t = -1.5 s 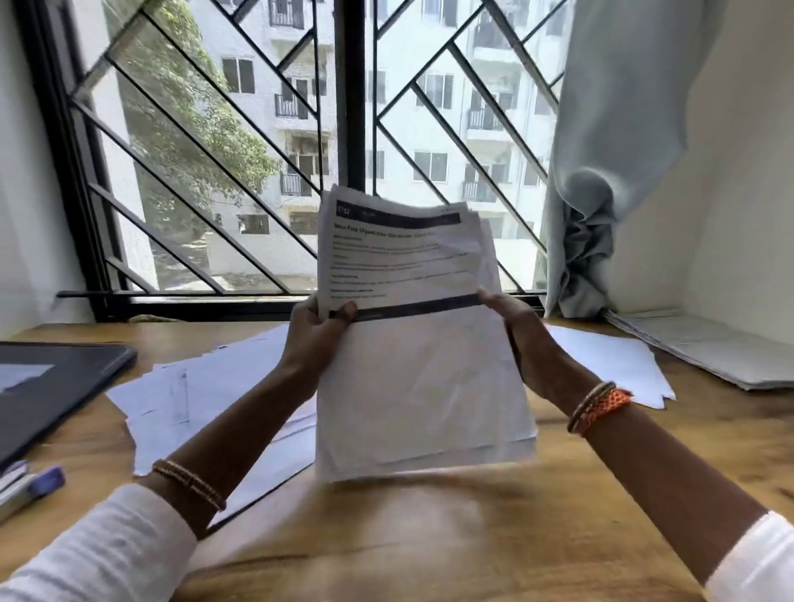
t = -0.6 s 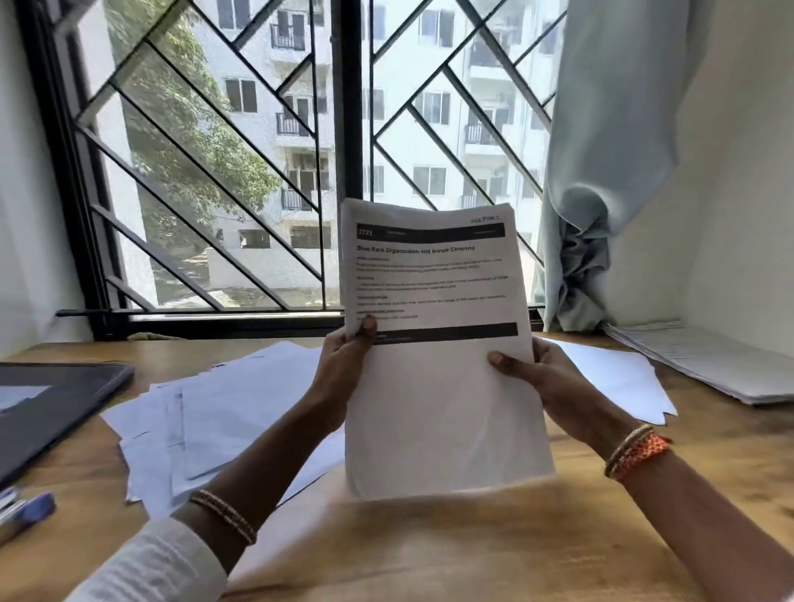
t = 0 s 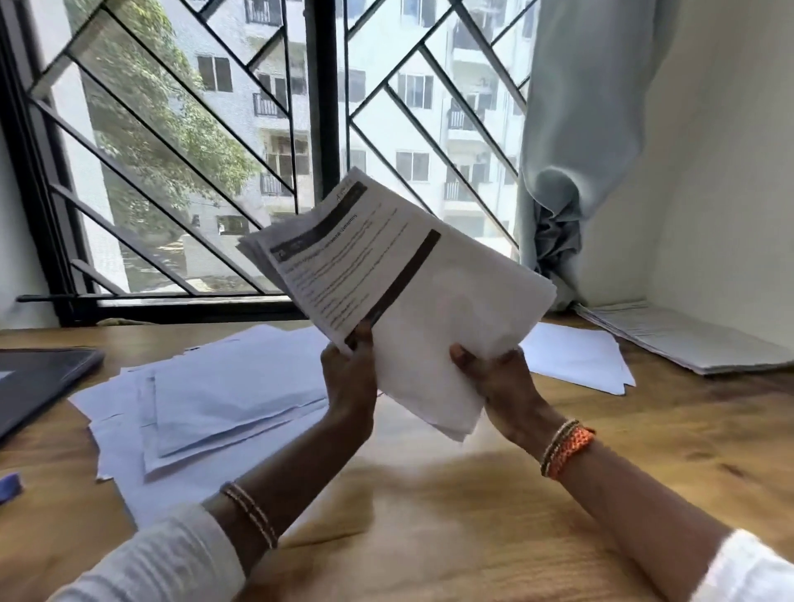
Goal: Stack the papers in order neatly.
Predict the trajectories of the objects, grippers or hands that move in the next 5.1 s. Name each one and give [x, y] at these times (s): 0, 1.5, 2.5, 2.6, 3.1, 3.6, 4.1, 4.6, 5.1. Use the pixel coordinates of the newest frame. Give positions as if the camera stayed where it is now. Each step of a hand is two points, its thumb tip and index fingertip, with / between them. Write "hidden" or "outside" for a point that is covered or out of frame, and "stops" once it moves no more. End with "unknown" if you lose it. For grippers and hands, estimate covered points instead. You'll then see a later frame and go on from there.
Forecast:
stack of printed papers: [403, 298] [723, 337] hidden hidden [594, 303] stops
printed sheet with grey header: [242, 387] [242, 387] [319, 377] [329, 373] [350, 324] [362, 321] [350, 327] [444, 250] [524, 325]
printed sheet with grey header: hidden hidden hidden hidden [266, 384] [266, 384] [266, 384] [266, 384] [349, 343]
left hand: [364, 319]/[372, 323] [553, 370]/[567, 376] [298, 406]/[269, 371] [316, 406]/[298, 365] [222, 256]/[265, 285] [307, 302]/[310, 292] [302, 314]/[308, 306] [339, 380]/[330, 339] [336, 366]/[318, 382]
right hand: [445, 346]/[453, 327] [789, 375]/outside [293, 407]/[287, 372] [323, 393]/[316, 369] [374, 308]/[393, 315] [394, 283]/[395, 282] [386, 291]/[386, 296] [510, 263]/[484, 237] [438, 364]/[456, 352]

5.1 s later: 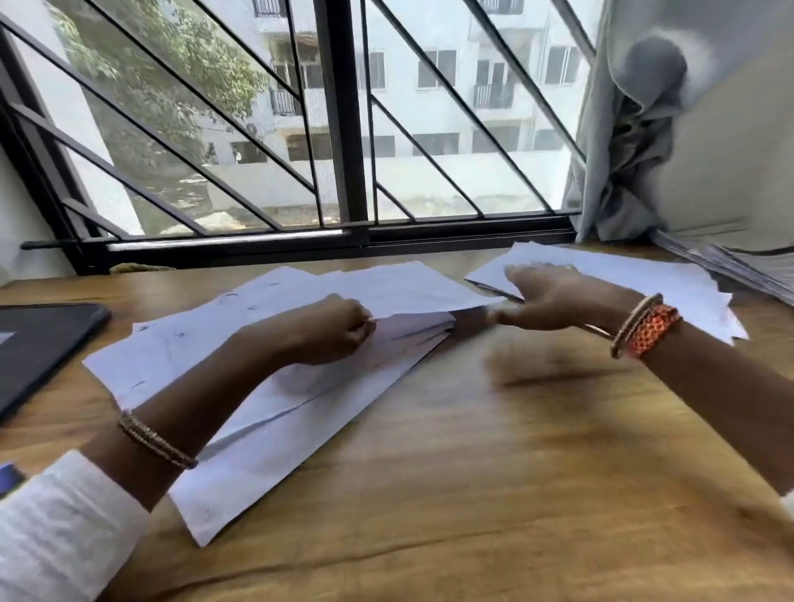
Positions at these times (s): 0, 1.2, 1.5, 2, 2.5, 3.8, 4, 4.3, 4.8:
printed sheet with grey header: [385, 298] [394, 228] [452, 217] [594, 265] [649, 270] [649, 270] [649, 270] [649, 270] hidden
black-banded photo wall sheet: hidden hidden [327, 310] [346, 313] [331, 330] [423, 268] [446, 250] [536, 219] [635, 276]
black-banded sesame drink sheet: hidden hidden hidden hidden hidden [243, 333] [243, 333] [243, 333] [300, 344]
left hand: [369, 320]/[349, 341] [335, 219]/[337, 218] [347, 248]/[341, 245] [372, 346]/[370, 323] [362, 296]/[404, 266] [368, 240]/[366, 236] [371, 259]/[347, 242] [394, 373]/[377, 315] [355, 312]/[369, 319]
right hand: [492, 314]/[513, 298] [450, 202]/[439, 206] [506, 202]/[506, 211] [565, 282]/[557, 274] [387, 312]/[383, 307] [461, 254]/[441, 246] [494, 256]/[482, 252] [600, 241]/[564, 203] [430, 329]/[447, 285]

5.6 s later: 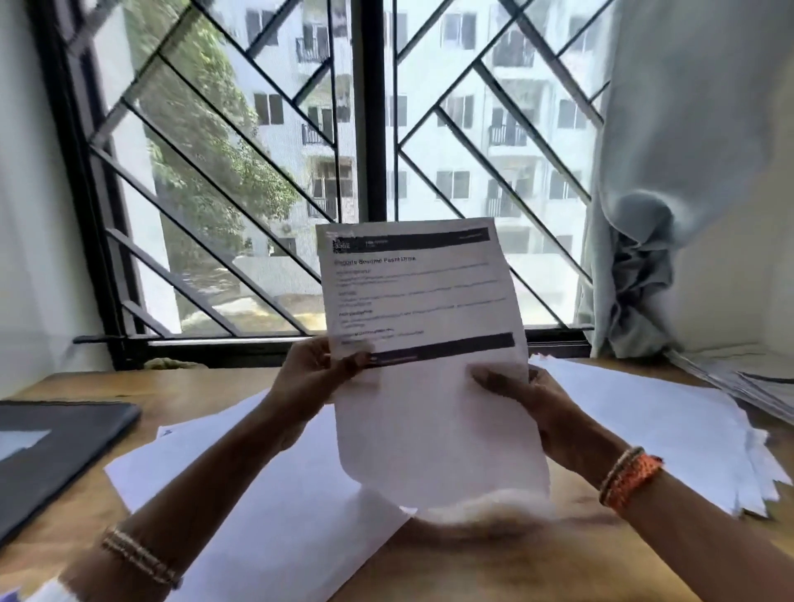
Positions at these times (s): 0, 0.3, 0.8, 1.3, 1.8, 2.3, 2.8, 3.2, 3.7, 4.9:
black-banded sesame drink sheet: [428, 366] [441, 331] [450, 348] [627, 338] [660, 440] stops
printed sheet with long text: [292, 521] [292, 521] [292, 521] [292, 521] [320, 535] outside [419, 371] [400, 369] [438, 427] [443, 349]
left hand: [378, 354]/[375, 340] [374, 348]/[377, 332] [384, 358]/[386, 355] [392, 488]/[371, 446] [341, 443]/[368, 425] [446, 486]/[428, 464] [384, 335]/[386, 307] [335, 336]/[322, 315] [417, 351]/[401, 379] [368, 368]/[376, 350]
right hand: [477, 379]/[465, 370] [480, 374]/[474, 366] [498, 370]/[493, 365] [669, 365]/[640, 328] [505, 455]/[509, 404] [437, 470]/[403, 441] [497, 299]/[521, 283] [468, 394]/[462, 372] [474, 316]/[468, 288] [496, 325]/[494, 315]

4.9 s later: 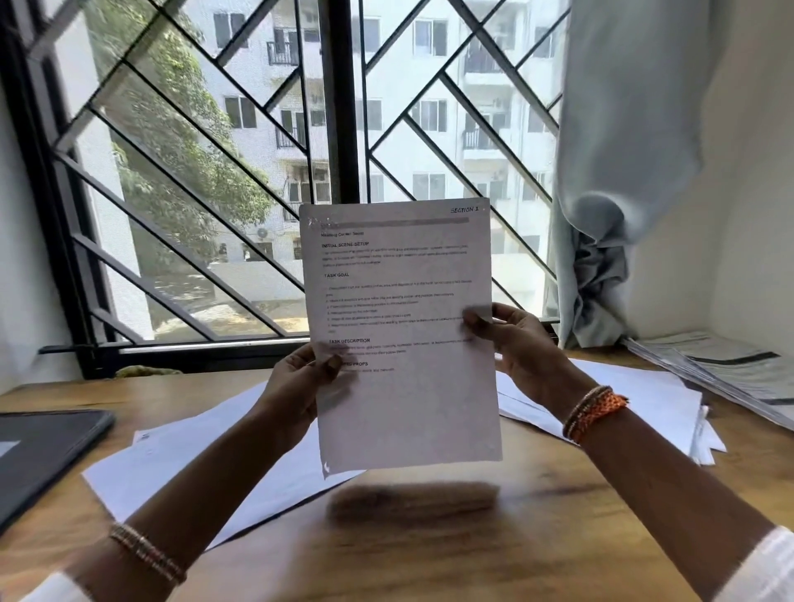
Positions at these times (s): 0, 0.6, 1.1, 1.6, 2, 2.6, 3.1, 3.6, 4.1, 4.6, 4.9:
printed sheet with long text: [403, 335] [416, 360] [443, 366] [249, 427] [236, 467] [216, 473] [229, 441] [243, 437] [276, 422] [331, 400] [354, 432]
Washing Vegetables printed sheet: [254, 478] [254, 478] [254, 478] [326, 466] [331, 459] [265, 451] [295, 460] [342, 468] [410, 444] [421, 474] [443, 488]
left hand: [343, 364]/[351, 346] [335, 345]/[347, 359] [343, 351]/[355, 388] [209, 405]/[218, 403] [191, 441]/[196, 432] [224, 394]/[244, 401] [258, 432]/[253, 410] [258, 410]/[268, 401] [244, 393]/[246, 387] [297, 391]/[305, 384] [296, 390]/[305, 385]
right hand: [462, 318]/[460, 309] [456, 369]/[451, 358] [473, 385]/[465, 370] [345, 443]/[380, 429] [387, 404]/[400, 402] [326, 515]/[318, 528] [380, 407]/[428, 392] [433, 381]/[436, 382] [492, 357]/[488, 360] [477, 350]/[469, 356] [444, 359]/[438, 361]

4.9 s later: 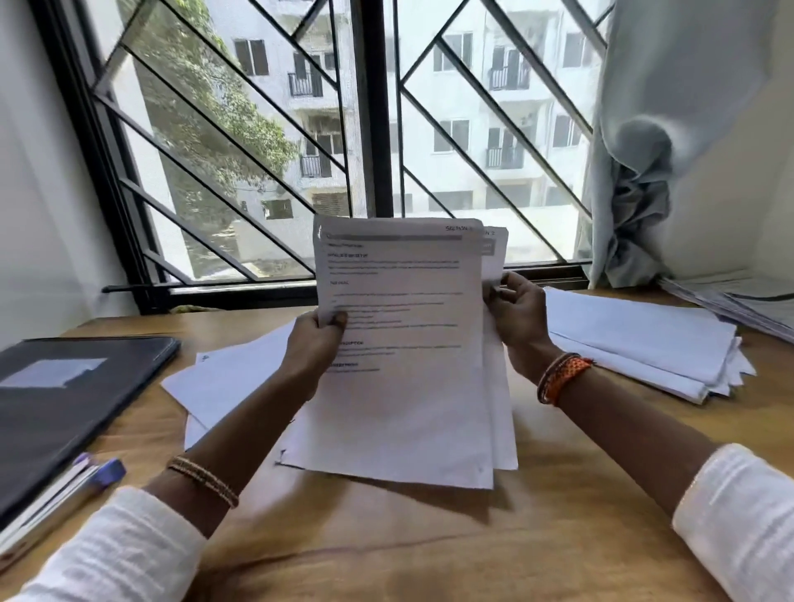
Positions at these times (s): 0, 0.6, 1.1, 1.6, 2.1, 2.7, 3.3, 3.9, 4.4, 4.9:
printed sheet with long text: [397, 350] [362, 334] [236, 311] [279, 323] [282, 332] [277, 342] [343, 329] [328, 317] [306, 309] [289, 306]
printed sheet with short text: [236, 379] [236, 379] [240, 432] [394, 433] [418, 455] [388, 280] [486, 338] [404, 386] [398, 366] [411, 339]
left hand: [342, 314]/[349, 310] [321, 340]/[324, 322] [194, 318]/[172, 316] [236, 317]/[213, 316] [241, 331]/[226, 324] [249, 328]/[241, 320] [310, 321]/[311, 311] [358, 336]/[338, 321] [330, 339]/[317, 321] [327, 339]/[319, 316]
right hand: [479, 287]/[474, 287] [441, 282]/[411, 306] [279, 388]/[286, 356] [406, 416]/[427, 371] [416, 430]/[415, 371] [494, 292]/[471, 257] [489, 259]/[458, 269] [347, 350]/[358, 252] [428, 276]/[499, 249] [454, 260]/[457, 257]

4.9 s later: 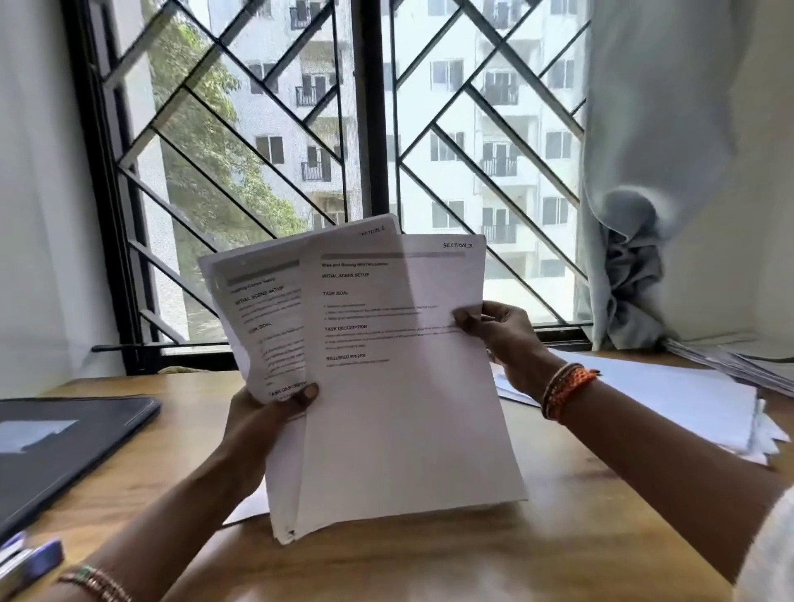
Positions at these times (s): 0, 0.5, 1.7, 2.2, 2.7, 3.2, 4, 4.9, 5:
printed sheet with long text: [279, 360] [331, 381] [372, 391] [289, 389] [292, 441] [282, 402] [295, 406] [204, 328] [205, 314]
Washing Vegetables printed sheet: hidden hidden [459, 376] [365, 454] [312, 520] hidden hidden hidden hidden
printed sheet with short text: [403, 379] [505, 314] [450, 363] [385, 462] [358, 511] hidden hidden hidden hidden
printed sheet with black bands: [252, 503] [252, 503] [252, 503] [252, 503] [407, 421] [421, 346] [335, 263] [328, 389] [334, 381]
left hand: [317, 396]/[310, 372] [296, 377]/[289, 368] [325, 387]/[317, 363] [236, 382]/[246, 376] [246, 430]/[240, 417] [229, 394]/[219, 389] [235, 388]/[239, 388] [241, 352]/[248, 349] [249, 341]/[256, 336]
right hand: [452, 314]/[455, 311] [541, 304]/[548, 312] [453, 317]/[418, 336] [378, 391]/[413, 390] [402, 413]/[428, 404] [472, 334]/[477, 329] [434, 265]/[417, 257] [385, 358]/[405, 333] [405, 319]/[415, 322]

